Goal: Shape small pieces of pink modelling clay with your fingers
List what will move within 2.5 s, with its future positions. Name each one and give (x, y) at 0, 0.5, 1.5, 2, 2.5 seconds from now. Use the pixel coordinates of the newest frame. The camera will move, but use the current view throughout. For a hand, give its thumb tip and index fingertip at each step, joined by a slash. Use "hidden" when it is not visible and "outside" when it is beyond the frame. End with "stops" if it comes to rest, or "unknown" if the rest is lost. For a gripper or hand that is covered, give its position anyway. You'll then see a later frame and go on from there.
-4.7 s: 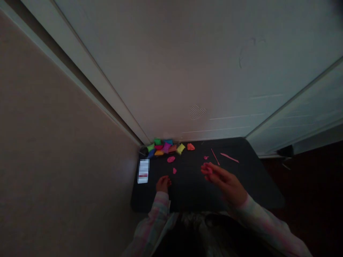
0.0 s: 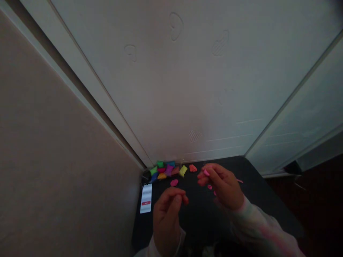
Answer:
small piece of pink modelling clay: (206, 173) (200, 181) (195, 195) (196, 189) (197, 186)
left hand: (180, 193)/(183, 195) (183, 193)/(186, 191) (192, 199)/(197, 194) (189, 204)/(195, 188) (194, 208)/(187, 179)
right hand: (203, 168)/(200, 172) (197, 180)/(199, 176) (193, 199)/(195, 195) (194, 193)/(195, 192) (193, 190)/(193, 185)

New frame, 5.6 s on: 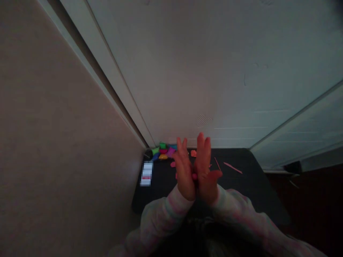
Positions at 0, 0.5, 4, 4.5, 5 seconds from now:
right hand: (212, 168)/(201, 136) (232, 187)/(218, 140) unknown

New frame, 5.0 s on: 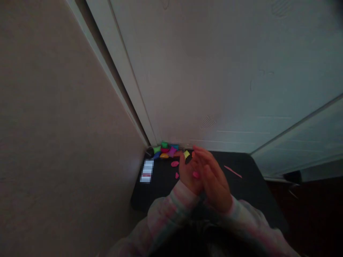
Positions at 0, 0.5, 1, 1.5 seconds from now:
right hand: (206, 164)/(196, 153) (195, 172)/(188, 161) (191, 178)/(186, 163) (191, 172)/(194, 157)

